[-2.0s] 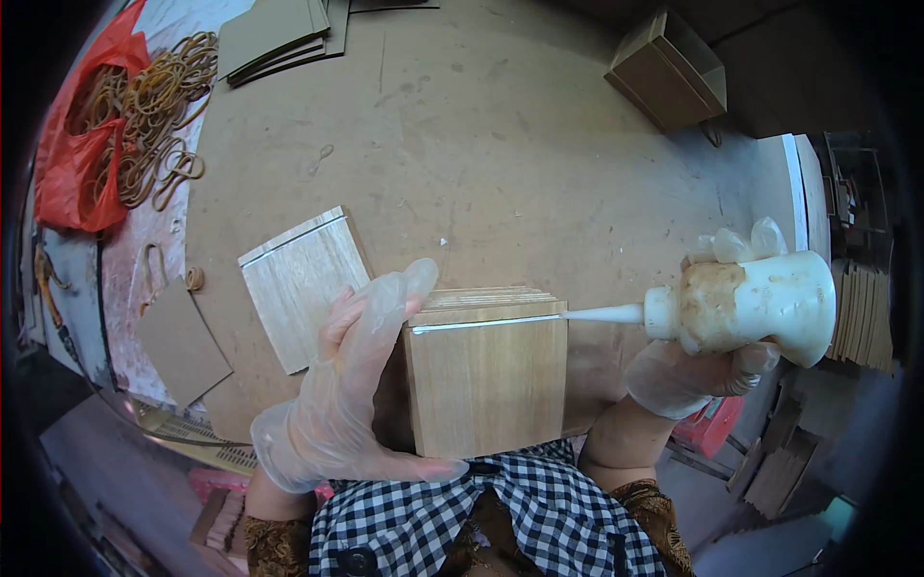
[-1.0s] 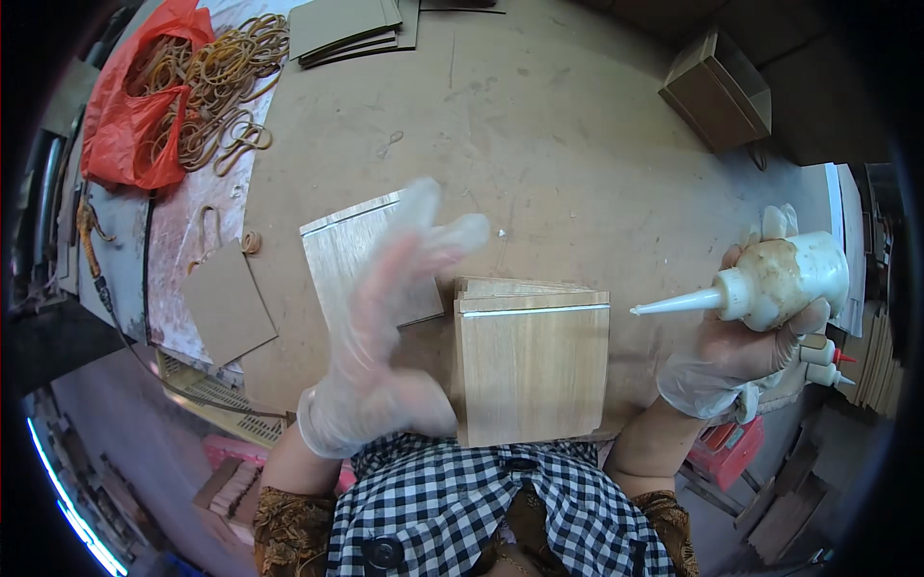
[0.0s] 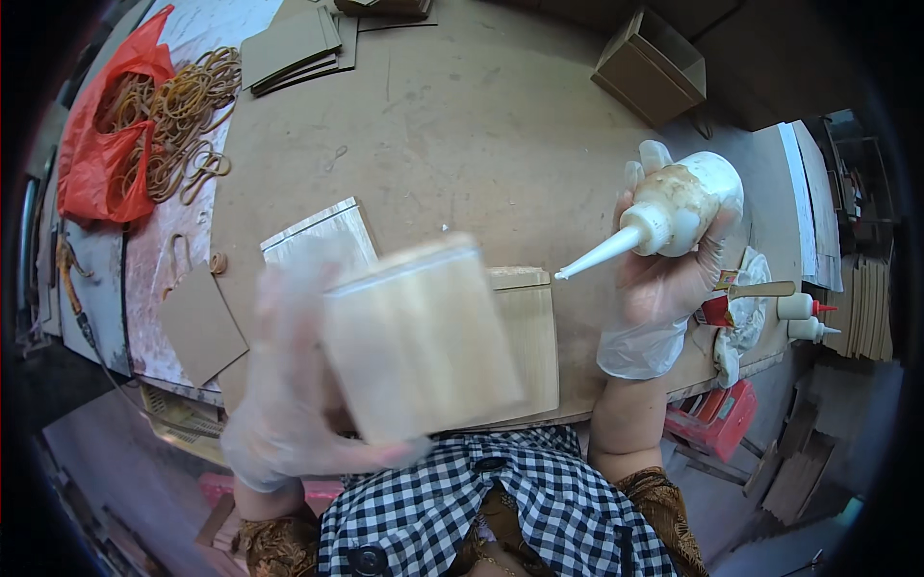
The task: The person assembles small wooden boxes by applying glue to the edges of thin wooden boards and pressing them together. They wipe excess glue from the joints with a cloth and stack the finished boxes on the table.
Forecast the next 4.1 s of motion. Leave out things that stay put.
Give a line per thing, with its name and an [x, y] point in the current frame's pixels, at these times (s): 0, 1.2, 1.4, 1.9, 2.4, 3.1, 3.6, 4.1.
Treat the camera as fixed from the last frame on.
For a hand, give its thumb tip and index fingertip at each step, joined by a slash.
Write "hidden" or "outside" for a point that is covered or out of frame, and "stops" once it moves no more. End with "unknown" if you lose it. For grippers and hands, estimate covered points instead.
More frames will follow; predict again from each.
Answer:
white glue bottle with long nozzle: [673, 209] [602, 249] [603, 249] [615, 256] [640, 254] [695, 250] [708, 252] [722, 228]
thin grooved wooden board: [422, 340] [310, 262] stops
thin grooved wooden board: [514, 346] [514, 346] [514, 346] [510, 354] [508, 356] [493, 361] [487, 359] [493, 352]
left hand: [418, 446]/[333, 241] [447, 465]/[407, 264] [451, 463]/[410, 264] [452, 454]/[414, 262] [458, 448]/[421, 262] [455, 448]/[414, 272] [457, 451]/[418, 279] [406, 343]/[379, 215]
right hand: [737, 222]/[689, 159] [656, 300]/[627, 152] [637, 296]/[633, 152] [656, 290]/[637, 167] [681, 291]/[666, 178] [720, 276]/[705, 185] [741, 278]/[721, 192] [773, 242]/[729, 175]

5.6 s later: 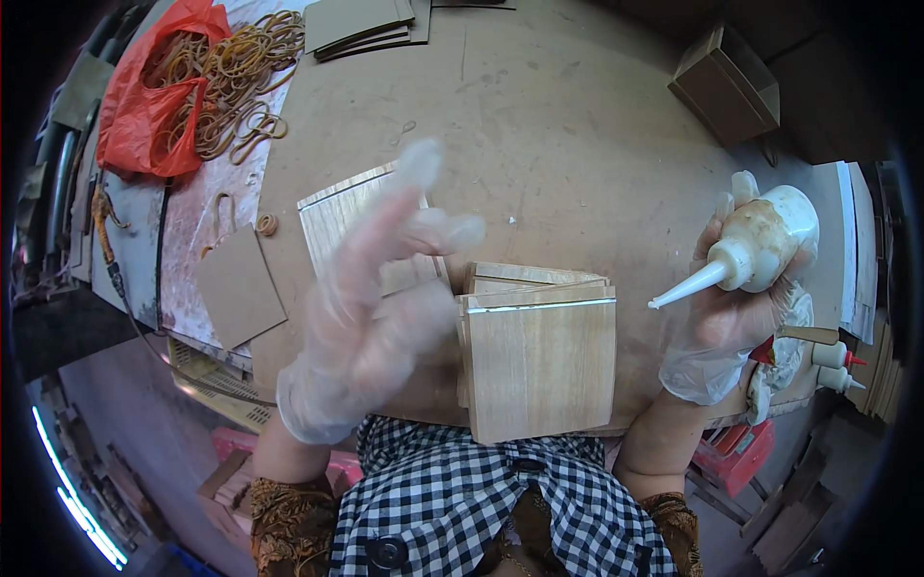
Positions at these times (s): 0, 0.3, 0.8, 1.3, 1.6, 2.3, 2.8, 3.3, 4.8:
white glue bottle with long nozzle: [755, 244] [752, 236] [749, 228] [742, 228] [740, 233] [668, 287] [654, 288] [674, 294] [772, 269]
thin grooved wooden board: [541, 364] [541, 364] [512, 371] [366, 238] stops
left hand: [460, 314]/[414, 167] [520, 480]/[538, 289] [479, 438]/[530, 321] [359, 324]/[297, 160] [402, 397]/[334, 188] [496, 468]/[467, 280] [496, 461]/[468, 282] [494, 455]/[469, 287] [489, 463]/[469, 289]
right hand: [808, 260]/[776, 197] [804, 255]/[774, 192] [800, 245]/[766, 185] [791, 238]/[760, 186] [796, 255]/[763, 185] [725, 371]/[683, 178] [704, 364]/[681, 186] [694, 347]/[693, 210] [804, 300]/[796, 207]

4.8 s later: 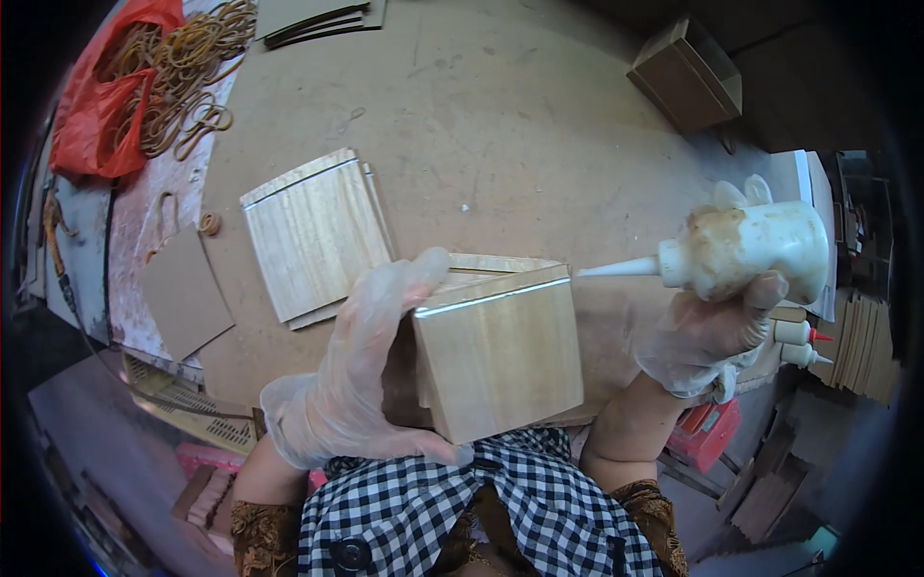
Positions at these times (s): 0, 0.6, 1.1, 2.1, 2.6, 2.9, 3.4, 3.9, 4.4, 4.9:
white glue bottle with long nozzle: [739, 252] [657, 217] [650, 210] [648, 204] [656, 200] [653, 198] [670, 199] [652, 202] [636, 275] [629, 279]
thin grooved wooden board: [501, 355] [507, 355] [515, 361] [515, 361] [515, 361] [519, 357] [306, 238] stops
left hand: [459, 464]/[425, 281] [409, 305]/[421, 198] [440, 404]/[369, 191] [481, 474]/[393, 264] [476, 440]/[499, 272] [485, 431]/[503, 266] [316, 335]/[211, 171] [355, 376]/[275, 179] [475, 472]/[391, 278] [475, 472]/[406, 279]
right hand: [776, 281]/[761, 192] [723, 227]/[672, 162] [716, 218]/[666, 162] [714, 209]/[663, 156] [716, 206]/[664, 152] [713, 203]/[661, 152] [725, 214]/[675, 153] [719, 219]/[651, 148] [699, 351]/[641, 158] [686, 367]/[667, 178]

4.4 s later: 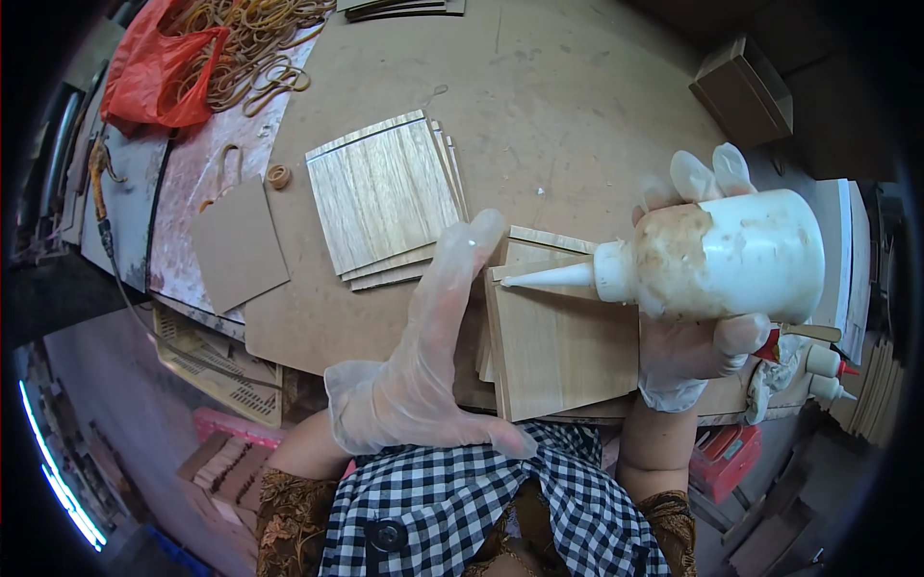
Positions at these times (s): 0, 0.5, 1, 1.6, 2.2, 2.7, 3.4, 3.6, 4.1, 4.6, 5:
white glue bottle with long nozzle: [705, 260] [700, 262] [695, 262] [719, 250] [759, 245] [785, 244] [771, 227] [770, 224] [756, 217] [718, 232] [693, 249]
thin grooved wooden board: [567, 339] [567, 337] [566, 338] [569, 340] [561, 339] [564, 336] [558, 343] [536, 349] [362, 185] stops
left hand: [522, 456]/[472, 243] [522, 456]/[486, 246] [520, 455]/[490, 246] [527, 434]/[487, 250] [519, 436]/[481, 255] [533, 441]/[510, 237] [510, 440]/[531, 234] [478, 453]/[476, 205] [338, 291]/[250, 100] [509, 447]/[480, 234] [495, 446]/[486, 244]
right hand: [766, 321]/[707, 158] [755, 335]/[730, 177] [745, 328]/[729, 172] [757, 293]/[741, 171] [791, 267]/[795, 199] [826, 270]/[812, 206] [818, 250]/[796, 197] [815, 248]/[792, 194] [805, 236]/[779, 184] [776, 276]/[729, 158] [743, 306]/[710, 157]

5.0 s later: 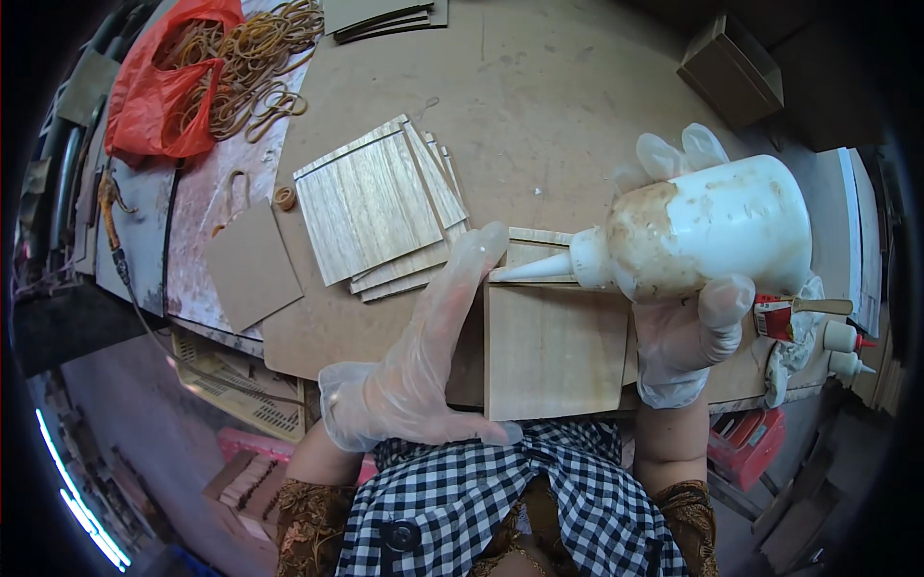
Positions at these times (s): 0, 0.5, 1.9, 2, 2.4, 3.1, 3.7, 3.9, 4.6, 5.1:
white glue bottle with long nozzle: [687, 234] [683, 242] [709, 244] [715, 243] [746, 238] [774, 233] [764, 209] [753, 203] [720, 213] [697, 234]
thin grooved wooden board: [556, 345] [554, 344] [557, 341] [555, 342] [554, 344] [551, 347] [388, 202] stops
left hand: [511, 444]/[487, 248] [515, 445]/[483, 249] [516, 425]/[486, 254] [515, 426]/[484, 254] [509, 426]/[478, 259] [506, 435]/[476, 261] [369, 297]/[296, 151] [397, 345]/[281, 169] [537, 441]/[532, 243] unknown
right hand: [736, 284]/[699, 140] [726, 289]/[693, 159] [737, 289]/[729, 164] [747, 283]/[735, 159] [777, 272]/[754, 171] [812, 261]/[789, 172] [814, 227]/[783, 165] [805, 217]/[765, 155] [780, 240]/[727, 138] [742, 281]/[698, 157]

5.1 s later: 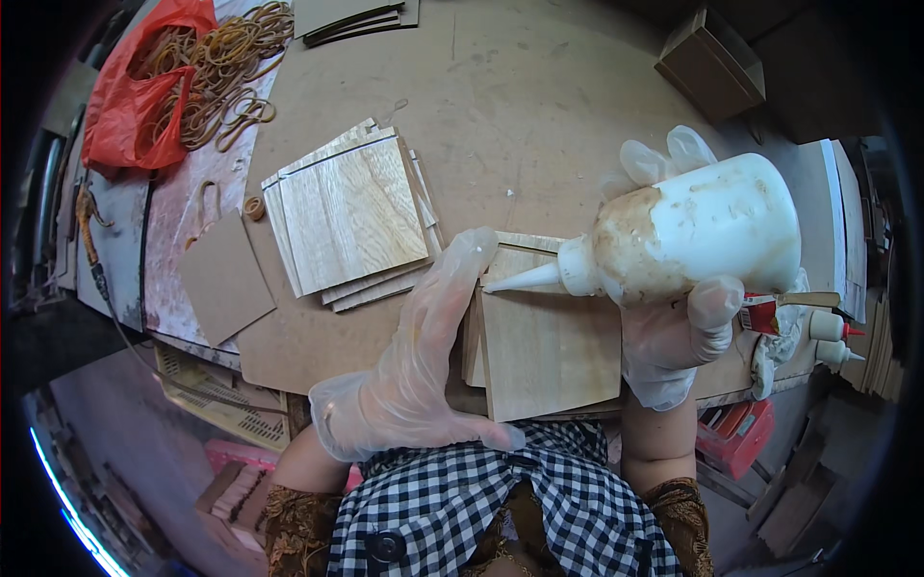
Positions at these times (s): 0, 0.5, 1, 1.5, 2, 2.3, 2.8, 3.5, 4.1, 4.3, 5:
white glue bottle with long nozzle: [677, 234] [680, 240] [699, 233] [736, 228] [762, 226] [781, 226] [751, 207] [704, 208] [686, 225] [683, 227] [675, 228]
thin grooved wooden board: [552, 341] [551, 341] [552, 339] [550, 340] [549, 341] [544, 354] [348, 210] stops
right hand: [726, 284]/[678, 153] [712, 277]/[691, 170] [725, 273]/[722, 164] [763, 255]/[761, 168] [787, 245]/[778, 167] [830, 251]/[803, 179] [808, 221]/[765, 159] [755, 237]/[727, 140] [714, 269]/[706, 167] [687, 271]/[708, 174] [697, 269]/[694, 153]

